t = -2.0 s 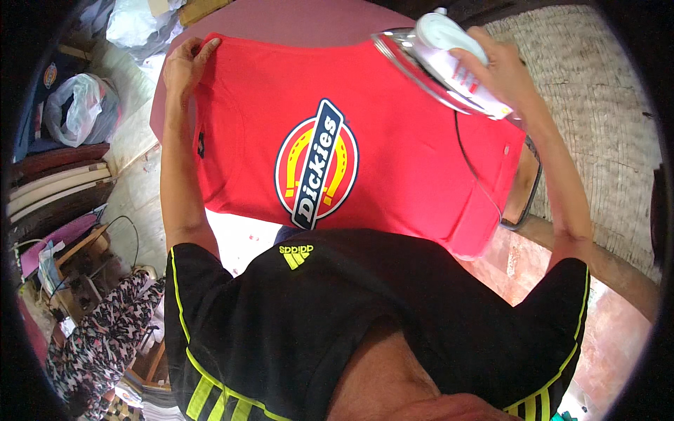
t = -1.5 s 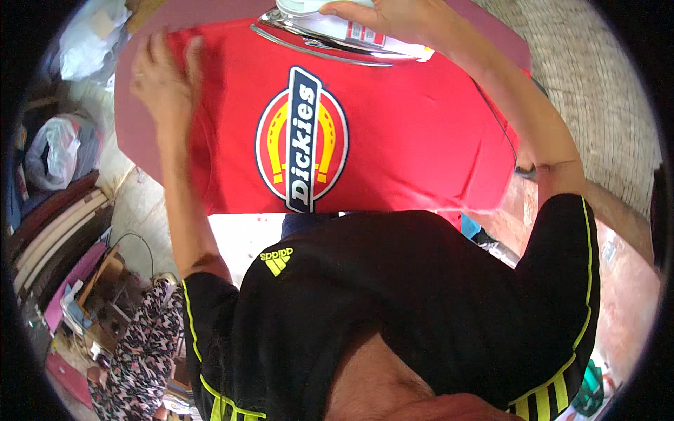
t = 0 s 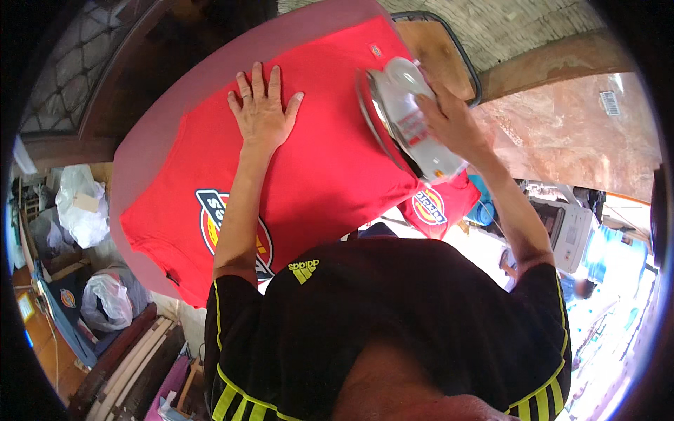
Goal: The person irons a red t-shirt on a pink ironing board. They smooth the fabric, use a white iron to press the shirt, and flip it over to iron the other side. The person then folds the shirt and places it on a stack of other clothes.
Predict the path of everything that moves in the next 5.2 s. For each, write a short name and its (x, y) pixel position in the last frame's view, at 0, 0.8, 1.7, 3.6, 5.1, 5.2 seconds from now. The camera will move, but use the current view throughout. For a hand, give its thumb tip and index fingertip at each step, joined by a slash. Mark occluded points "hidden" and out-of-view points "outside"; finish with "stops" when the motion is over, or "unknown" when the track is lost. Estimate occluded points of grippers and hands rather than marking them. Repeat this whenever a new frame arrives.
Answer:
red Dickies tank top: (290, 168) (290, 168) (292, 165) (290, 115) (286, 189) (284, 194)
white clothes iron: (409, 121) (450, 50) (452, 67) stops
left hand: (297, 95)/(273, 67) (347, 185)/(339, 160) (332, 235)/(330, 226) unknown
right hand: (417, 97)/(421, 93) (439, 14)/(444, 16) (374, 23)/outside unknown

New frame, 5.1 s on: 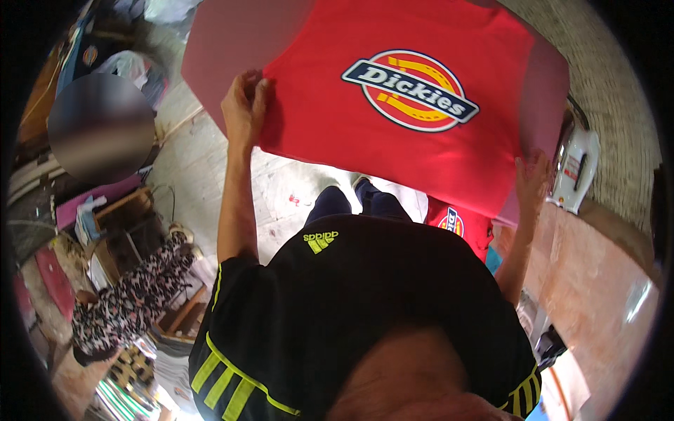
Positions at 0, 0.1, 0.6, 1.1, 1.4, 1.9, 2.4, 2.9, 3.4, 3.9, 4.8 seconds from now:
red Dickies tank top: (400, 111) (400, 110) (393, 102) (405, 94) (413, 85) (409, 89) (402, 61) (419, 71) (414, 94) (408, 98) (408, 97)
left hand: (267, 81)/(256, 76) (258, 114)/(243, 112) (276, 152)/(272, 156) (313, 98)/(307, 81) outside outside outside (378, 8)/outside (394, 31)/outside (388, 16)/outside (337, 106)/(300, 78)
right hand: (522, 155)/(531, 150) (512, 128)/(522, 121) (271, 82)/(267, 76) (315, 62)/(315, 56) (506, 52)/(515, 46) (533, 51)/(537, 46) (415, 30)/(425, 27) (524, 38)/(534, 32) (525, 74)/(537, 70) (509, 106)/(521, 104) (511, 161)/(516, 153)

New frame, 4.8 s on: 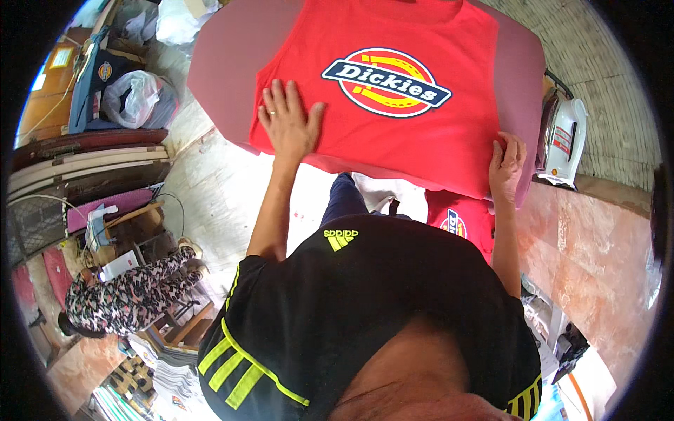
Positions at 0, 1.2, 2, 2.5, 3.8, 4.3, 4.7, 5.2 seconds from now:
red Dickies tank top: (384, 89) (382, 95) (378, 99) (353, 99) (387, 90) (389, 95) (392, 81) (393, 83)
left hand: (322, 105)/(288, 83) (258, 126)/(253, 132) (266, 151)/(267, 149) (272, 152)/(269, 152) (328, 105)/(316, 73) (481, 146)/(494, 136) (484, 121)/(497, 115) (480, 24)/(472, 16)
right hand: (497, 142)/(500, 133) (499, 168)/(502, 172) (361, 78)/(361, 70) (267, 85)/(270, 80) (488, 190)/(501, 184) (470, 200)/(472, 198) (476, 139)/(481, 132) (480, 145)/(484, 132)

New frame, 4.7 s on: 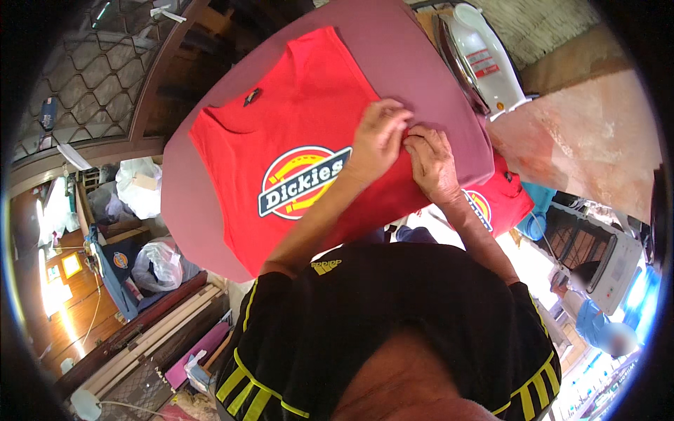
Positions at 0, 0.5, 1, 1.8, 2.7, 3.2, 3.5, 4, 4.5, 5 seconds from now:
red Dickies tank top: (305, 177) (311, 168) (313, 170) (317, 170) (317, 170) (321, 170) (317, 170) (325, 171) (327, 169) (322, 171)
white clothes iron: (480, 61) (480, 61) (486, 67) (381, 134) (336, 60) (346, 76) (343, 73) (315, 79) (249, 131) (229, 137)
left hand: (405, 129)/(411, 114) (329, 33)/(318, 30) (322, 36)/(310, 31) (332, 25)/(323, 24) (296, 34)/(297, 33) (300, 31)/(298, 30) (298, 31)/(294, 30) (205, 109)/(209, 107) (206, 105)/(204, 108) (208, 103)/(210, 105)
right hand: (413, 151)/(411, 142) (422, 149)/(415, 137) (483, 38)/(490, 46) (391, 123)/(414, 116) (317, 13)/(337, 5) (334, 55)/(350, 38) (333, 53)/(346, 34) (323, 64)/(323, 46) (248, 126)/(245, 105) (218, 132)/(225, 110)

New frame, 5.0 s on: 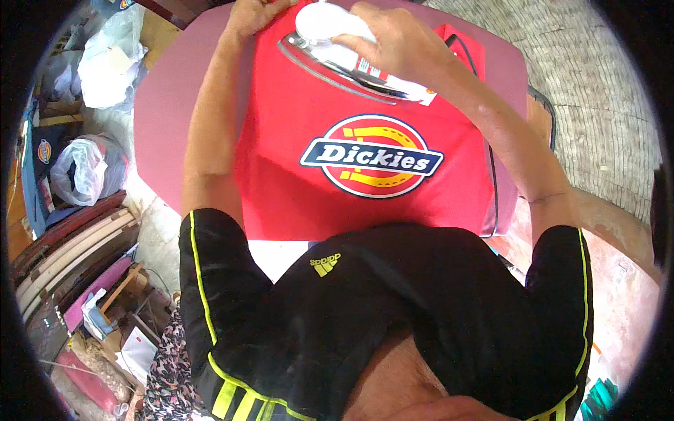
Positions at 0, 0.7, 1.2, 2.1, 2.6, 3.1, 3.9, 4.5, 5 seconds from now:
red Dickies tank top: (366, 147) (368, 143) (374, 141) (368, 146) (366, 140) (365, 154) (364, 158) (348, 180) (352, 174)
white clothes iron: (353, 58) (327, 39) (370, 25) (442, 59) (371, 43) (322, 35) (282, 90) (237, 190) (239, 178)
left hand: outside/(294, 3) (268, 8)/(266, 10) (271, 9)/(268, 10) (254, 11)/(251, 12) (257, 11)/(255, 9) (248, 146)/(230, 150) (228, 156)/(222, 160) (236, 229)/(223, 231) (227, 231)/(219, 228)
right hand: (340, 40)/(359, 25) outside outside (433, 35)/(431, 28) (357, 6)/(364, 0) outside (287, 77)/(273, 56) (238, 188)/(222, 165) (233, 181)/(226, 149)

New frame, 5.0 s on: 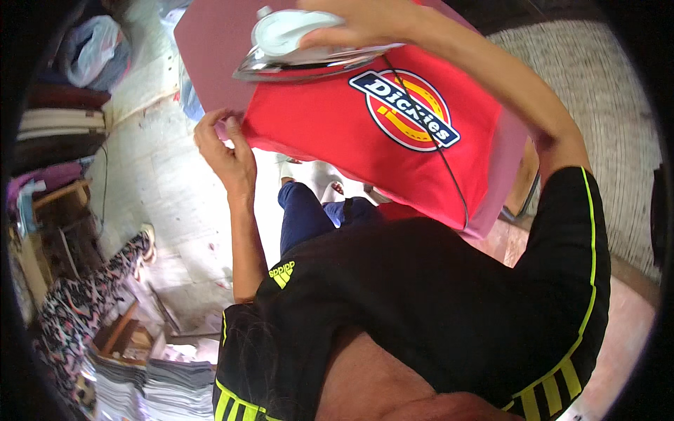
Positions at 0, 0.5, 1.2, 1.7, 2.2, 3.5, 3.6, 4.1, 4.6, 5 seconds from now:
white clothes iron: (311, 47) (566, 236) (360, 159) (345, 130) (406, 234) (438, 207) (450, 209) (499, 130) (508, 110) (503, 89)
left hand: (234, 116)/(227, 110) (319, 70)/(324, 49) (291, 51)/(308, 42) (285, 60)/(304, 53) (357, 140)/(377, 102) (409, 164)/(437, 149) (410, 164)/(439, 149) (459, 82)/(471, 62) (448, 46)/(459, 36) outside
right hand: (309, 43)/(318, 20) (584, 225)/(589, 214) (355, 168)/(371, 147) (335, 144)/(356, 125) (411, 243)/(425, 242) (451, 209)/(457, 223) (463, 212)/(468, 224) (510, 114)/(517, 122) (523, 94)/(526, 94) (514, 74)/(513, 68)

